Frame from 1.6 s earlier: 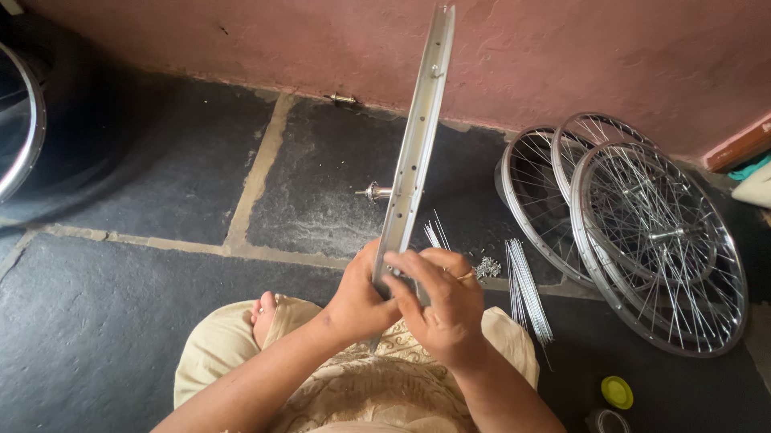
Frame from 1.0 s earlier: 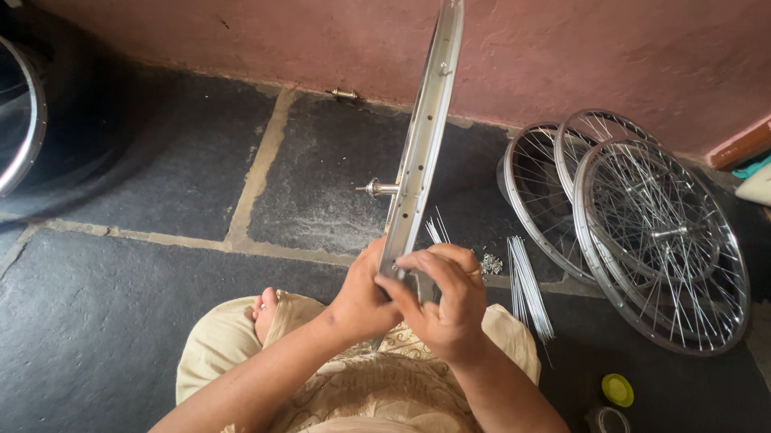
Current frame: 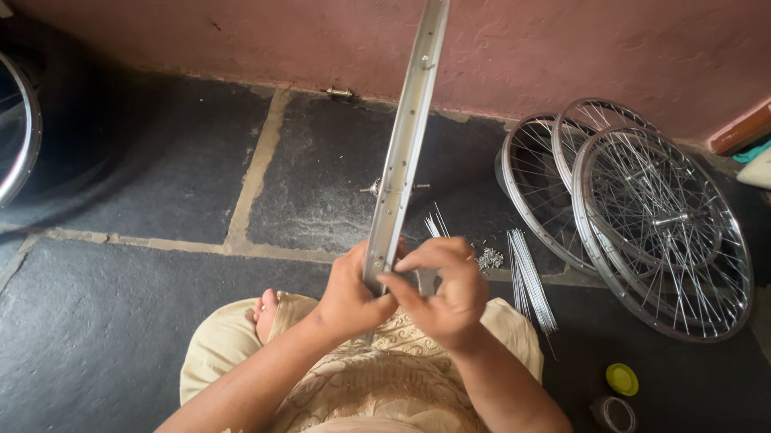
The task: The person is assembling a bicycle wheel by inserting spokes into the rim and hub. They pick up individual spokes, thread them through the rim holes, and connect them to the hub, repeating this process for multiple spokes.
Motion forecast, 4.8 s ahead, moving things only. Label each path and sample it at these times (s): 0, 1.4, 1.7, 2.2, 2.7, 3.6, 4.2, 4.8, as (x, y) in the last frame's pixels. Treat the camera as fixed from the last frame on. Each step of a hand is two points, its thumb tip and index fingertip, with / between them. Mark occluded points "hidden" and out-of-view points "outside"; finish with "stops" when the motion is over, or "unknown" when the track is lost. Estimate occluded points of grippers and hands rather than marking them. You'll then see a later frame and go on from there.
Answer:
silver bicycle rim with hub: (401, 162) (403, 140) (409, 155) (406, 164) (398, 163) (407, 167) stops
thin metal spoke: hidden (410, 203) (405, 221) hidden hidden (417, 211) (422, 211) hidden
left hand: (396, 286)/(400, 247) (387, 247)/(384, 214) (394, 253)/(389, 214) (398, 277)/(387, 250) (392, 279)/(382, 249) (396, 284)/(387, 251) (400, 284)/(388, 259) (393, 286)/(388, 240)
right hand: (387, 278)/(417, 258) (398, 234)/(390, 236) (401, 242)/(391, 248) (403, 219)/(392, 222) (403, 222)/(393, 229) (404, 223)/(392, 224) (404, 225)/(395, 232) (407, 227)/(400, 234)

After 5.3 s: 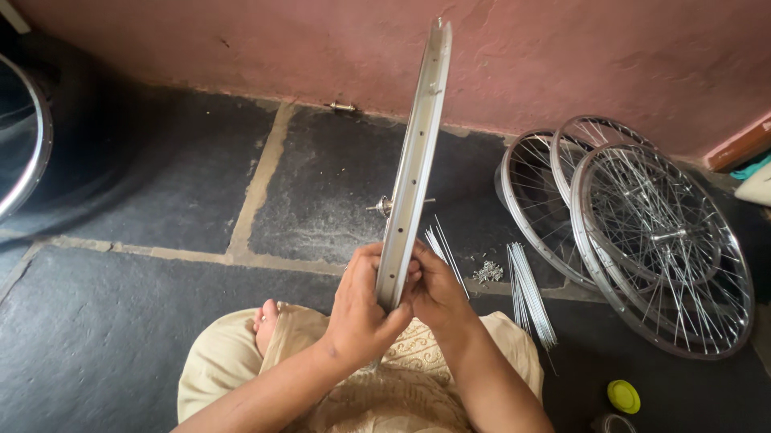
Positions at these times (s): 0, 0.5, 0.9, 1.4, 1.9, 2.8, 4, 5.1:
silver bicycle rim with hub: (412, 180) (414, 179) (412, 181) (390, 185) (390, 174) (412, 169) (426, 173) (424, 175)
small metal spoke nipple: hidden hidden hidden hidden hidden (455, 248) (402, 264) hidden
left hand: (405, 298)/(400, 266) (403, 301)/(391, 269) (401, 297)/(391, 266) (380, 311)/(383, 277) (378, 300)/(383, 268) (401, 276)/(398, 252) (425, 278)/(417, 253) (416, 284)/(414, 254)
right hand: (413, 241)/(402, 243) (408, 241)/(397, 237) (404, 246)/(393, 245) (408, 250)/(395, 262) (470, 268)/(471, 252) (454, 245)/(456, 242) (402, 266)/(415, 253) (395, 279)/(397, 267)

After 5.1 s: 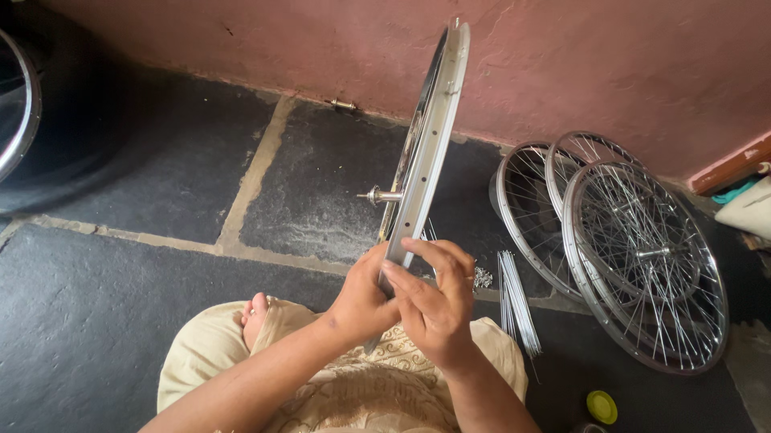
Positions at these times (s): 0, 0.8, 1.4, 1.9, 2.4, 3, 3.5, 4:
silver bicycle rim with hub: (423, 178) (422, 178) (414, 177) (413, 178) (386, 182) (402, 162) (410, 155) (388, 178)
small metal spoke nipple: hidden hidden (385, 281) (375, 278) (346, 279) hidden hidden hidden
left hand: (408, 286)/(408, 255) (405, 289)/(407, 254) (402, 290)/(404, 258) (397, 288)/(403, 255) (355, 300)/(363, 276) (388, 238)/(380, 194) (386, 257)/(380, 237) (385, 266)/(367, 238)
right hand: (388, 279)/(391, 267) (384, 281)/(389, 273) (380, 288)/(390, 276) (373, 285)/(382, 277) (400, 221)/(407, 225) (394, 229)/(393, 243) (398, 247)/(392, 255) (408, 235)/(399, 243)

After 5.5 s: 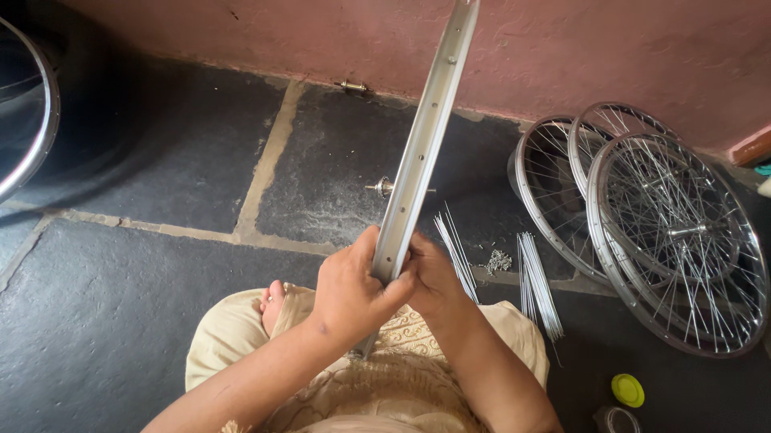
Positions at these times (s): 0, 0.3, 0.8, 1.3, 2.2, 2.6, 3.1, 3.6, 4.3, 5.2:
silver bicycle rim with hub: (416, 171) (413, 173) (377, 188) (364, 172) (411, 168) (427, 166) (432, 166) (429, 166) (425, 166) (421, 170)
thin metal spoke: hidden hidden (382, 233) (381, 212) hidden hidden hidden hidden hidden hidden
small metal spoke nipple: hidden hidden hidden hidden (455, 246) (402, 268) (400, 268) (397, 275) (392, 286) (394, 282)
left hand: (412, 269)/(390, 253) (408, 276)/(382, 244) (367, 302)/(374, 287) (360, 283)/(358, 269) (407, 268)/(404, 251) (420, 274)/(415, 250) (423, 274)/(420, 247) (420, 281)/(417, 254) (413, 287)/(410, 268) (411, 283)/(408, 268)
right hand: (405, 227)/(391, 230) (394, 251)/(384, 243) (398, 264)/(396, 258) (481, 288)/(487, 277) (454, 252)/(455, 247) (396, 270)/(408, 259) (399, 271)/(408, 269) (397, 283)/(401, 262) (390, 290)/(407, 257) (381, 282)/(413, 262)

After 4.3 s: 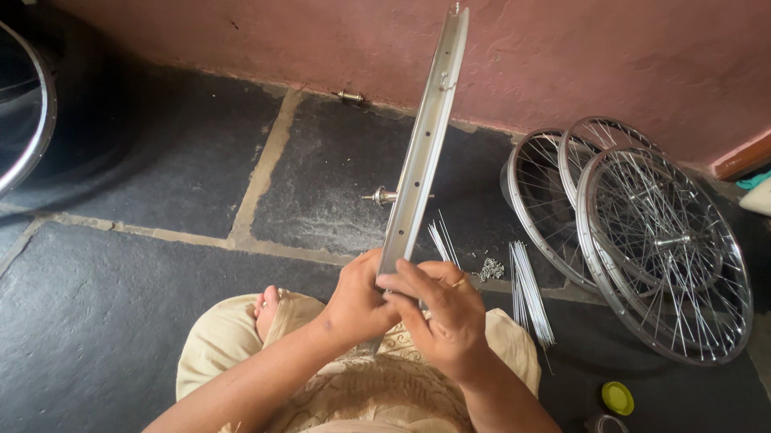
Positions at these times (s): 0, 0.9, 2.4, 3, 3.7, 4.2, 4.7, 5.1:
silver bicycle rim with hub: (420, 174) (417, 178) (388, 177) (404, 139) (404, 169) (410, 173) (387, 187) (369, 189)
thin metal spoke: hidden hidden (405, 214) (409, 219) hidden hidden hidden (381, 219)
left hand: (407, 294)/(404, 274) (405, 290)/(403, 275) (376, 284)/(383, 264) (395, 249)/(373, 240) (411, 256)/(386, 243) (415, 264)/(387, 252) (385, 291)/(392, 259) (369, 284)/(373, 268)
right hand: (384, 296)/(402, 262) (376, 288)/(408, 268) (401, 220)/(408, 231) (404, 238)/(398, 248) (399, 226)/(384, 224) (406, 226)/(386, 215) (395, 237)/(381, 244) (466, 281)/(469, 274)

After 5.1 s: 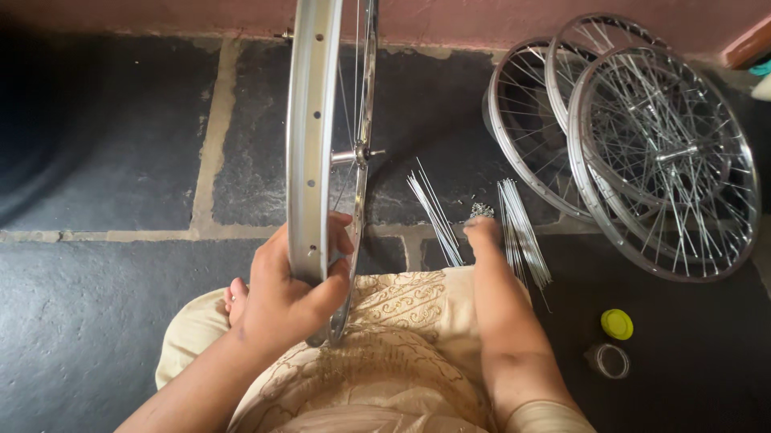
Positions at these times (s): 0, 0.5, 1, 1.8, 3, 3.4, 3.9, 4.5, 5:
silver bicycle rim with hub: (320, 156) (306, 145) (350, 131) (360, 136) (363, 133) stops
small metal spoke nipple: hidden hidden (421, 190) (344, 248) (345, 249) (349, 251) (354, 252) (354, 258) (346, 255)
left hand: (340, 265)/(341, 246) (329, 266)/(330, 247) (366, 248)/(364, 224) (375, 251)/(372, 232) (382, 256)/(370, 233) (383, 255)/(374, 220) (386, 258)/(372, 237) stops
right hand: (460, 224)/(462, 217) (449, 221)/(452, 221) (422, 192)/(422, 184) (365, 266)/(345, 253) (360, 266)/(346, 251) (363, 264)/(351, 249) (352, 256)/(365, 247) (351, 268)/(357, 249) (342, 259)/(353, 250)

